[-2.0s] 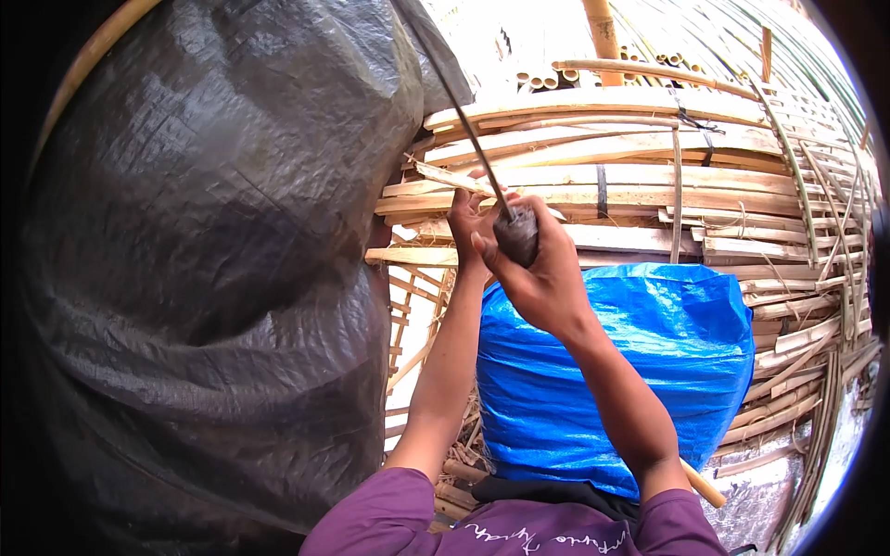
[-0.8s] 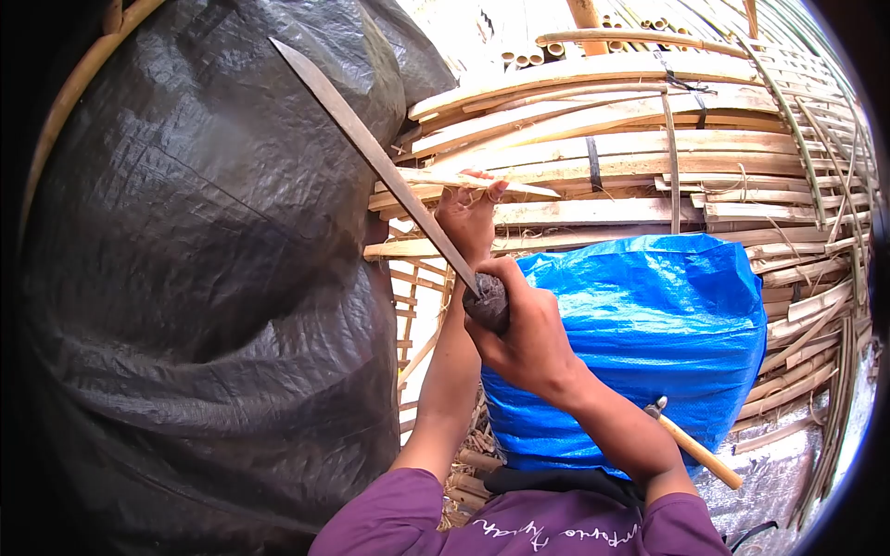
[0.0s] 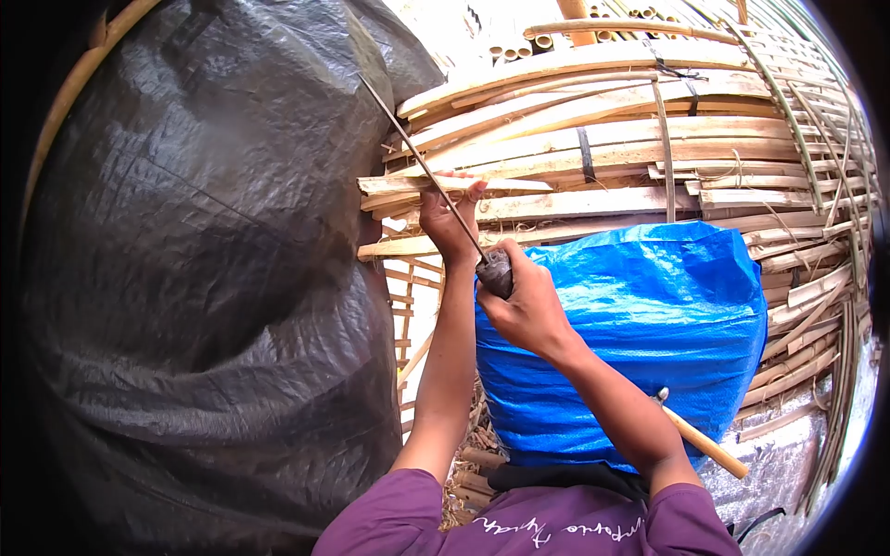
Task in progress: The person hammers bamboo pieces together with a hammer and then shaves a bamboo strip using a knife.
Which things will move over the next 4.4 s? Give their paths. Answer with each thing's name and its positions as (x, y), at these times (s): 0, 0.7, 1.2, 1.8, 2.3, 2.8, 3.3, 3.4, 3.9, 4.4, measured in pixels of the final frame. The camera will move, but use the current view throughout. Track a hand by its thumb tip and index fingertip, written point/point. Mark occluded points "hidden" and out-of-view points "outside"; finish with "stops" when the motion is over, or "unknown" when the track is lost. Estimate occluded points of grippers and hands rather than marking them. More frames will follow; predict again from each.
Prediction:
machete with dark handle: (438, 188) (450, 199) (416, 205) (391, 207) (408, 212) (433, 202) (451, 204) (414, 213) (489, 210) (504, 215)
pale bamboo strip: (453, 183) (450, 208) (428, 201) (389, 203) (403, 196) (393, 203) (389, 203) (392, 204) (395, 199) (400, 202)
left hand: (481, 181)/(457, 175) (314, 219)/(316, 185) (243, 240)/(259, 172) (270, 191)/(278, 143) (295, 192)/(278, 155) (275, 197)/(251, 182) (267, 200)/(253, 196) (268, 199)/(258, 197) (270, 194)/(260, 194) (274, 195)/(261, 197)
right hand: (485, 286)/(492, 262) (475, 286)/(491, 269) (475, 291)/(485, 264) (454, 286)/(459, 262) (478, 276)/(479, 256) (498, 256)/(496, 247) (509, 258)/(516, 256) (490, 258)/(492, 252) (536, 255)/(537, 255) (549, 259)/(546, 255)

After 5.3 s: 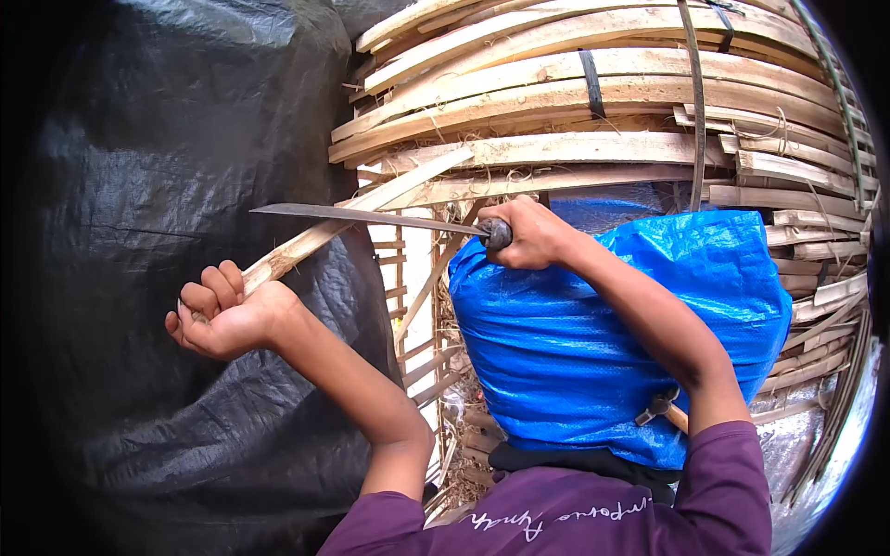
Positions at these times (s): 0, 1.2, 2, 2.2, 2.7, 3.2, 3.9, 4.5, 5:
machete with dark handle: (389, 218) (421, 183) (450, 170) (459, 170) (444, 170) (316, 216) (380, 185) (440, 170) (473, 167)
pale bamboo strip: (334, 225) (321, 219) (313, 219) (314, 217) (320, 217) (321, 232) (323, 221) (330, 213) (320, 218)
left hand: (187, 298)/(172, 298) (169, 287)/(176, 294) (165, 280)/(159, 275) (165, 275)/(157, 271) (166, 276)/(156, 271) (173, 299)/(154, 290) (171, 287)/(160, 283) (172, 280)/(161, 279) (181, 281)/(174, 286)
right hand: (503, 250)/(497, 236) (515, 239)/(515, 229) (521, 240)/(524, 224) (521, 239)/(526, 227) (507, 240)/(501, 200) (429, 271)/(426, 257) (482, 236)/(479, 231) (518, 220)/(520, 213) (539, 217)/(547, 209)

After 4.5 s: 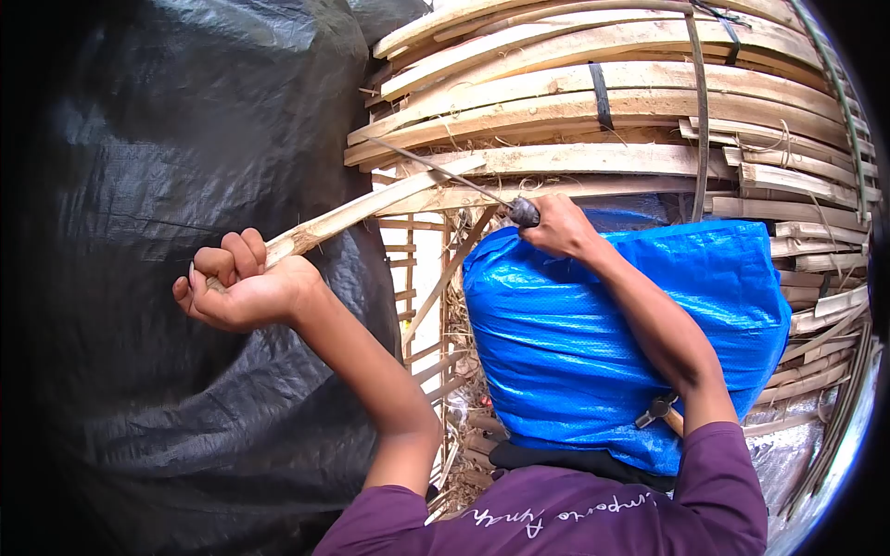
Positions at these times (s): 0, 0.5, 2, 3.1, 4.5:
machete with dark handle: (453, 177) (485, 175) (483, 174) (375, 186) (467, 166)
pale bamboo strip: (350, 213) (340, 218) (333, 212) (323, 211) (331, 204)
left hand: (197, 267)/(185, 266) (203, 270)/(195, 275) (196, 251)/(189, 252) (194, 248)/(205, 248) (194, 248)/(198, 248)
right hand: (527, 227)/(528, 220) (547, 225)/(555, 217) (549, 224)/(550, 216) (455, 236)/(456, 229) (519, 224)/(516, 218)

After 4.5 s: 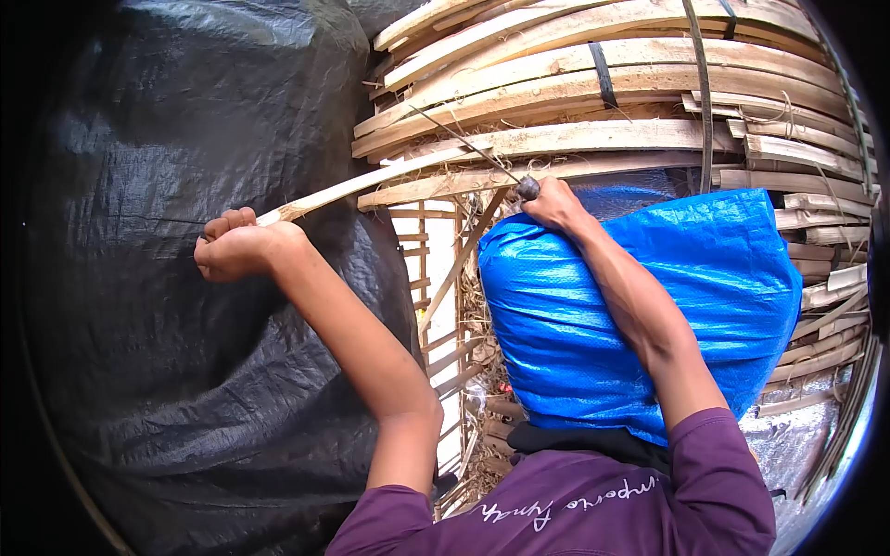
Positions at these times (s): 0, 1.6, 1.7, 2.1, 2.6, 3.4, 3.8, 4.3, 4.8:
machete with dark handle: (474, 149) hidden (498, 155) (406, 182) (481, 148) (393, 190) (418, 177) (470, 150) (492, 151)
pale bamboo strip: (341, 189) hidden (394, 188) (362, 199) (364, 185) (352, 203) (357, 201) (365, 186) (361, 189)

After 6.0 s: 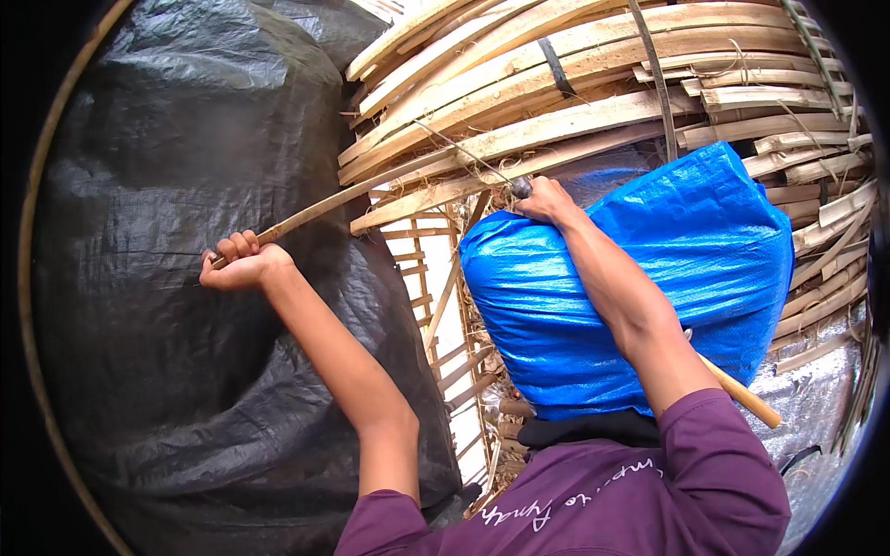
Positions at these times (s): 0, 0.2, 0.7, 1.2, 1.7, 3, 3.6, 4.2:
machete with dark handle: (473, 156) (475, 155) (474, 155) (477, 153) (502, 155) (379, 169) (362, 182) (400, 173)
pale bamboo strip: (328, 204) (329, 196) (324, 199) (318, 166) (317, 169) (328, 178) (329, 182) (328, 189)
left hand: (207, 256)/(222, 263) (205, 244)/(217, 251) (206, 248)/(214, 242) (191, 193)/(199, 183) (192, 196)/(201, 185) (205, 231)/(214, 218) (206, 236)/(215, 224) (204, 246)/(212, 232)
right hand: (516, 202)/(526, 199) (523, 199)/(528, 193) (519, 204)/(530, 199) (536, 189)/(545, 186) (554, 199)/(562, 193) (474, 215)/(487, 207) (463, 222)/(471, 216) (490, 209)/(497, 202)

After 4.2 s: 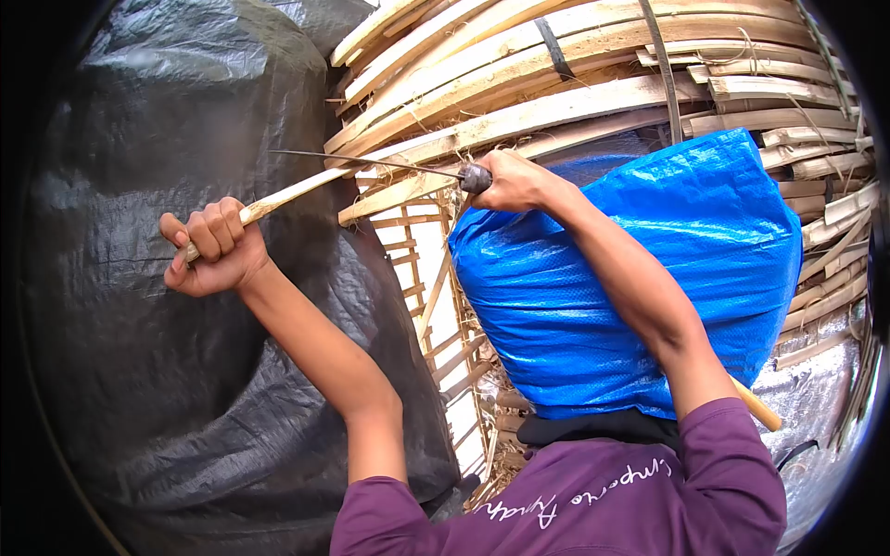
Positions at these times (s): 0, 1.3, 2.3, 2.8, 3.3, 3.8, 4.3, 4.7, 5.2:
machete with dark handle: (387, 163) (431, 153) (461, 166) (456, 153) (447, 163) (434, 168) (439, 167) (426, 175) (438, 172)
pale bamboo strip: (306, 185) (311, 175) (288, 205) (294, 189) (285, 195) (291, 206) (290, 203) (294, 208) (293, 214)
left hand: (176, 258)/(183, 242) (176, 244)/(178, 229) (157, 269)/(146, 243) (165, 242)/(159, 209) (169, 258)/(166, 236) (179, 269)/(182, 256) (177, 266)/(182, 252) (183, 278)/(188, 266) (186, 282)/(191, 271)
right hand: (484, 199)/(493, 191) (504, 197)/(511, 192) (523, 198)/(535, 189) (514, 194)/(515, 183) (509, 199)/(501, 172) (503, 203)/(514, 195) stops

